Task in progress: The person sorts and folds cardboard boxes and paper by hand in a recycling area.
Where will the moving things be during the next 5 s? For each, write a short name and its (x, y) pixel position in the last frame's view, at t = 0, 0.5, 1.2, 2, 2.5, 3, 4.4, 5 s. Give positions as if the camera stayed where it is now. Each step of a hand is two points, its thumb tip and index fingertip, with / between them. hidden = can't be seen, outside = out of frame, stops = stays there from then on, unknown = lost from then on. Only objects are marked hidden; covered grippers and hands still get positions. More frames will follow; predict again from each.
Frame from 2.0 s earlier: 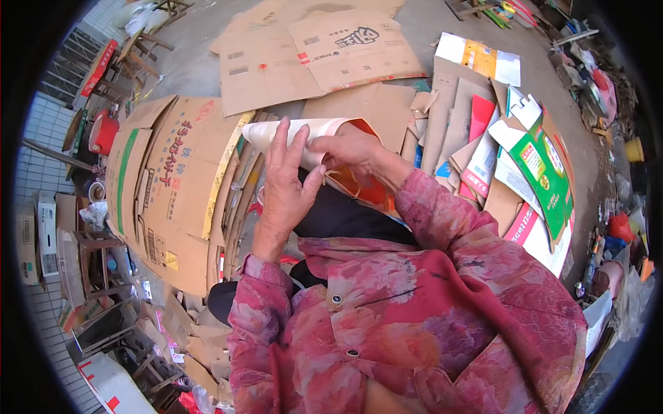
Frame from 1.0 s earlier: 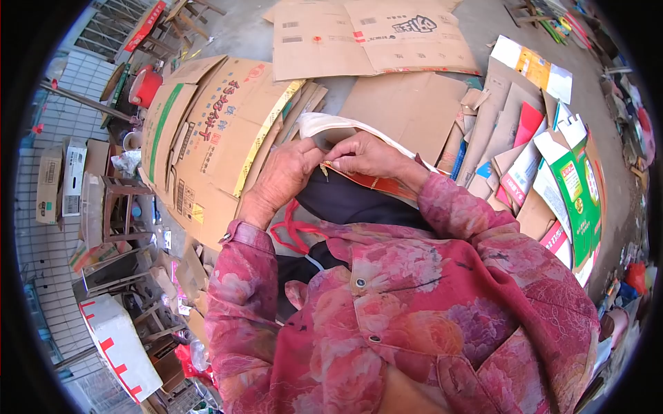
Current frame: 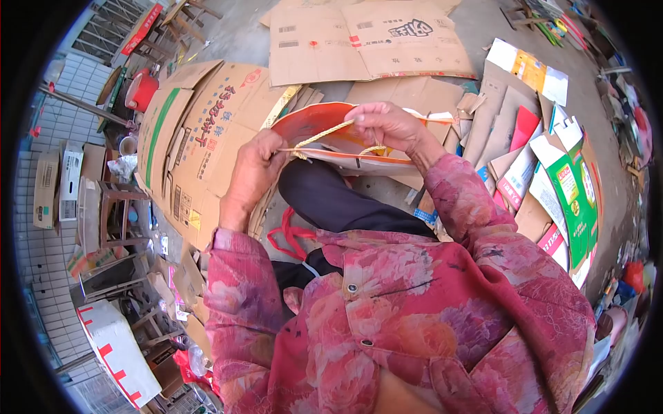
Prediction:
orange and white paper bag: (342, 137) (346, 113) (351, 126) (361, 144) (360, 149) (364, 142) (381, 132) (376, 135)
yellow cord handle: (323, 134) (307, 145) (301, 154) (321, 156) (320, 159) (327, 145) (345, 148) (345, 151)
left hand: (285, 155)/(282, 149) (294, 147)/(291, 142) (304, 160)/(301, 156) (292, 170)/(292, 169) (293, 169)/(294, 168) (334, 182)/(336, 169) (345, 188)/(344, 179) (340, 175)/(337, 171)
right hand: (358, 118)/(348, 120) (319, 152)/(312, 138) (314, 153)/(311, 151) (368, 166)/(358, 166) (360, 182)/(365, 192) (355, 182)/(359, 187) (354, 184)/(352, 184) (352, 175)/(355, 175)

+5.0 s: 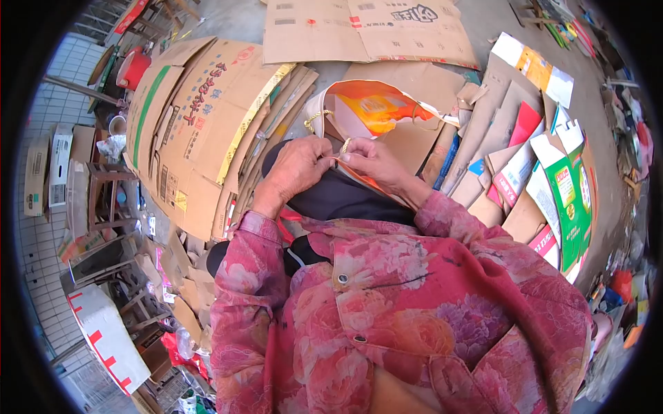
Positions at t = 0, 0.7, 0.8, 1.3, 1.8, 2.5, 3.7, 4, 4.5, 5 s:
orange and white paper bag: (371, 119) (352, 105) (354, 103) (355, 104) (361, 104) (362, 105) (359, 112) (363, 109) (365, 115) (373, 113)
yellow cord handle: (337, 135) (314, 114) (313, 110) (317, 107) (315, 109) (314, 108) (312, 113) (325, 109) (338, 121) (318, 130)
left hand: (330, 161)/(327, 156) (323, 130)/(320, 132) (323, 131)/(321, 132) (323, 128)/(324, 129) (328, 132)/(326, 132) (328, 134)/(327, 133) (327, 151)/(326, 144) (329, 149)/(328, 141) (338, 163)/(339, 155) (325, 137)/(321, 119)
right hand: (343, 161)/(346, 161) (337, 136)/(336, 138) (334, 137)/(334, 141) (337, 136)/(339, 143) (340, 136)/(340, 140) (339, 135)/(341, 144) (334, 137)/(339, 149) (335, 135)/(337, 143) (376, 143)/(379, 135) (326, 117)/(326, 121)

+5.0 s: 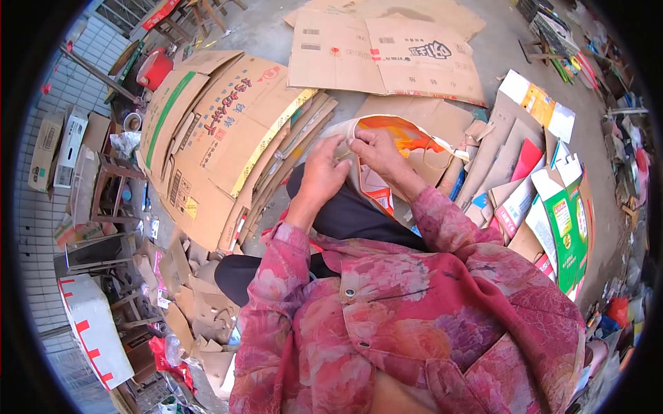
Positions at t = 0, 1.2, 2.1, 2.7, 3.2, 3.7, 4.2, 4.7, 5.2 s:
orange and white paper bag: (394, 145) (387, 150) (384, 151) (384, 154) (386, 149) (376, 154) (389, 112) (349, 120) (331, 135)
yellow cord handle: (344, 155) (315, 171) (322, 184) (320, 188) hidden hidden hidden (328, 201) (336, 181)
yellow cord handle: hidden hidden hidden hidden hidden hidden (394, 84) (362, 63) (309, 87)
left hand: (350, 163)/(348, 145) (336, 170)/(313, 156) (319, 172)/(317, 168) (316, 167)/(317, 167) (257, 167)/(247, 156) (339, 131)/(330, 129) (345, 114)/(336, 120) (332, 132)/(327, 121) (326, 124)/(321, 123)
right hand: (352, 144)/(350, 148) (326, 138)/(335, 145) (332, 162)/(332, 163) (330, 166)/(330, 160) (326, 176)/(321, 167) (379, 161)/(377, 164) (404, 79)/(401, 70) (363, 109)/(356, 98) (337, 127)/(330, 119)

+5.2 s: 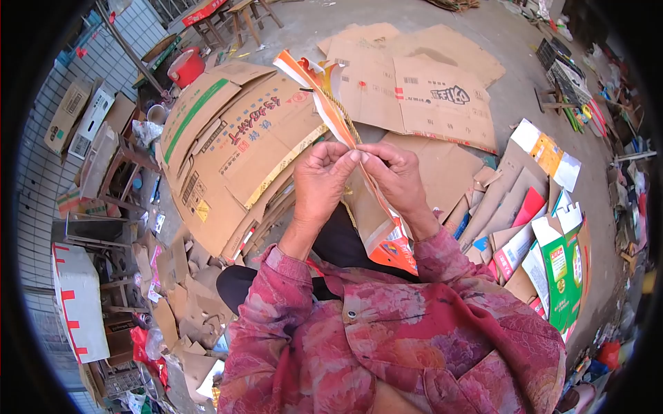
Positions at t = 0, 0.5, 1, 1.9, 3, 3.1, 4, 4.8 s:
orange and white paper bag: (357, 166) (371, 159) (370, 168) (361, 172) (357, 163) (361, 162) (356, 163) (355, 180)
yellow cord handle: (355, 207) (363, 193) (360, 196) (358, 208) (355, 206) (357, 207) (358, 218) hidden
yellow cord handle: (345, 119) (359, 126) (361, 134) (343, 144) (347, 155) (347, 147) (330, 145) (332, 156)
left hand: (355, 154)/(351, 153) (361, 165)/(365, 160) (364, 174)/(364, 172) (357, 181)/(359, 184) (349, 173)/(354, 175) (356, 177)/(359, 175) (353, 188)/(355, 185) (342, 187)/(341, 184)
right hand: (365, 159)/(359, 151) (376, 159)/(367, 152) (379, 166)/(374, 169) (374, 181)/(364, 174) (365, 175)/(361, 174) (368, 172)/(363, 173) (363, 184)/(357, 181) (352, 162)/(349, 143)

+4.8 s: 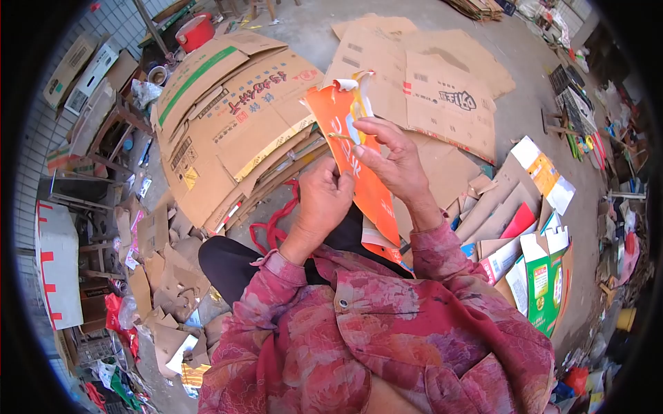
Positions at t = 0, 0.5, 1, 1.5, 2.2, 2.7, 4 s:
orange and white paper bag: (360, 166) (362, 163) (369, 166) (371, 165) (370, 169) (357, 162) (392, 179)
yellow cord handle: hidden hidden hidden hidden (343, 186) (351, 191) (254, 152)
yellow cord handle: (342, 137) (349, 145) (356, 139) (360, 142) (353, 150) (353, 159) (375, 140)
left hand: (346, 171)/(345, 168) (363, 184)/(356, 179) (353, 151)/(340, 126) (356, 145)/(349, 137) (349, 153)/(349, 149) (350, 162)/(351, 164) (228, 144)/(229, 123)
right hand: (362, 146)/(362, 126) (358, 146)/(353, 140) (373, 138)/(364, 133) (374, 139)/(365, 134) (367, 150)/(358, 142) (360, 159)/(352, 152) (264, 138)/(262, 97)

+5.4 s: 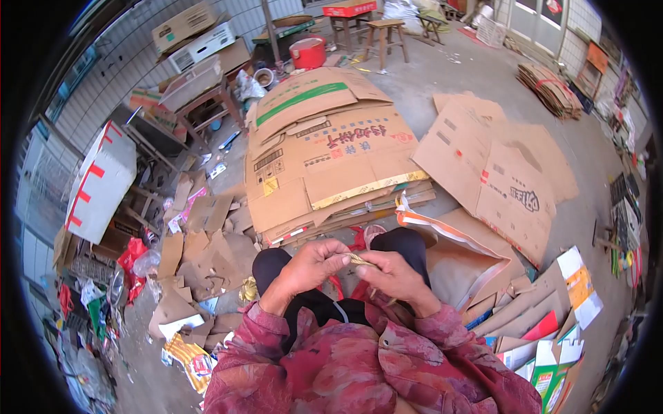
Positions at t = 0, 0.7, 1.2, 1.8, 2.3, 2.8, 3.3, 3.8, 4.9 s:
yellow cord handle: (355, 259) (350, 248) (339, 246) (358, 274) (351, 260) (353, 257) (368, 259) (351, 302) hidden
yellow cord handle: (360, 261) (352, 248) (344, 250) (360, 275) (352, 261) (354, 258) (369, 260) (352, 305) hidden
left hand: (348, 257)/(349, 259) (348, 254)/(348, 256) (339, 248)/(341, 250) (359, 271)/(361, 271) (352, 257)/(352, 260) (352, 253)/(353, 260) (361, 261)/(360, 263) (302, 265)/(308, 264) (347, 280)/(348, 276)
right hand: (361, 270)/(352, 264) (357, 259)/(353, 247) (364, 264)/(361, 255) (366, 266)/(362, 264) (362, 265)/(362, 258) (362, 263)/(363, 259) (378, 256)/(379, 256) (364, 290)/(364, 289) (502, 310)/(496, 314)

